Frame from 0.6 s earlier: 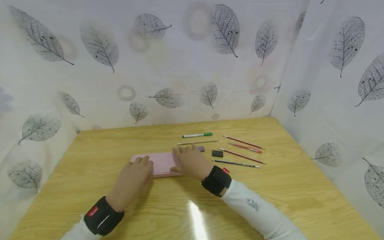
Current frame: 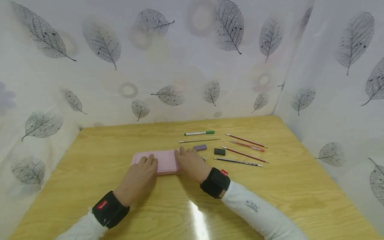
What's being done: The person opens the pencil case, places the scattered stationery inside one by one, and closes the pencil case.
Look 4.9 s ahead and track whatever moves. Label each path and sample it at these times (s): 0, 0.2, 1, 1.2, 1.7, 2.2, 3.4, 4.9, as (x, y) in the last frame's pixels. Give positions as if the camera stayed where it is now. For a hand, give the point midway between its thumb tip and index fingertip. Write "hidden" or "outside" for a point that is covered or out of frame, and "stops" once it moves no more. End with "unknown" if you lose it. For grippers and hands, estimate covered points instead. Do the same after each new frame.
pink pencil case: (157, 162) (158, 162) (157, 161) (156, 161) (156, 160) (155, 160) (162, 161) (160, 153)
left hand: (152, 168) (153, 168) (156, 168) (157, 167) (156, 167) (157, 166) (151, 160) (152, 132)
right hand: (175, 162) (176, 162) (176, 162) (175, 163) (175, 164) (176, 165) (179, 153) (180, 164)

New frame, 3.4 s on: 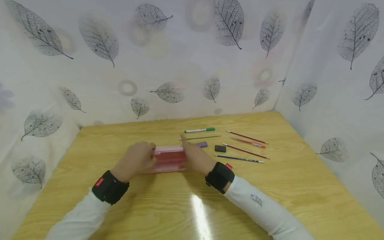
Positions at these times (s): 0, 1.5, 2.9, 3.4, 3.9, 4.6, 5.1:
pink pencil case: (162, 159) (160, 151) stops
left hand: (151, 158) (151, 130) (131, 153) (131, 158) stops
right hand: (179, 150) (180, 161) (179, 159) (179, 159) (180, 159) (194, 142) (198, 148)

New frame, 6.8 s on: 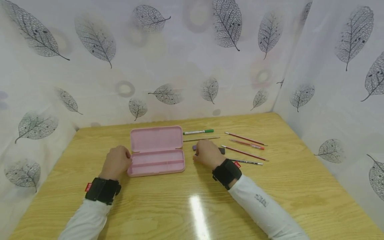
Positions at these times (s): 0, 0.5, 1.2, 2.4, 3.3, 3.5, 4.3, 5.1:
orange and blue eraser: hidden hidden (194, 150) (176, 151) (174, 164) stops
right hand: (197, 158) (196, 159) (192, 152) (172, 153) (170, 164) (170, 164) (170, 166) (183, 151)

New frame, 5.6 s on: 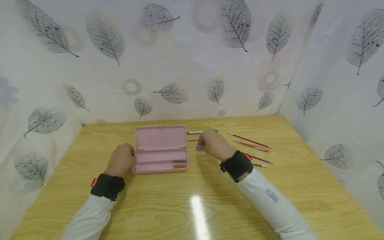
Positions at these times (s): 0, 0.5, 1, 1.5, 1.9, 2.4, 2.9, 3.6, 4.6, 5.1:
dark blue pencil: (255, 165) (255, 165) (255, 165) (255, 165) (255, 165) (241, 161) (241, 161) (242, 158) (214, 146) (195, 142)
right hand: (198, 149) (215, 147) (228, 153) (233, 158) (233, 160) (234, 160) (236, 160) (234, 157) (206, 145) (188, 142)

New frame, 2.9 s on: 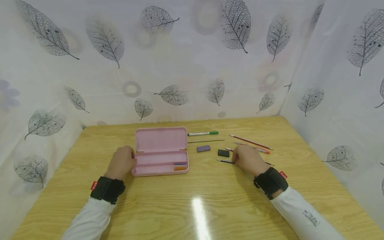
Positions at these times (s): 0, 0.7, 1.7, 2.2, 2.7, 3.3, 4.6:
dark blue pencil: (241, 163) (242, 160) (213, 148) (194, 144) (177, 141) (163, 145) (161, 156)
right hand: (236, 162) (235, 159) (207, 147) (189, 143) (172, 141) (160, 143) (156, 152)

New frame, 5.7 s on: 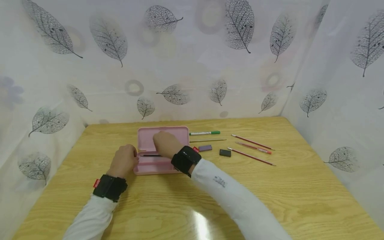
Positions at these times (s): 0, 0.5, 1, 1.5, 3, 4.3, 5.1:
black eraser: (225, 153) (225, 153) (225, 153) (225, 153) (222, 151) (216, 144) (196, 137)
right hand: (159, 148) (172, 144) (199, 133) (214, 139) (222, 152) (215, 148) (195, 140)

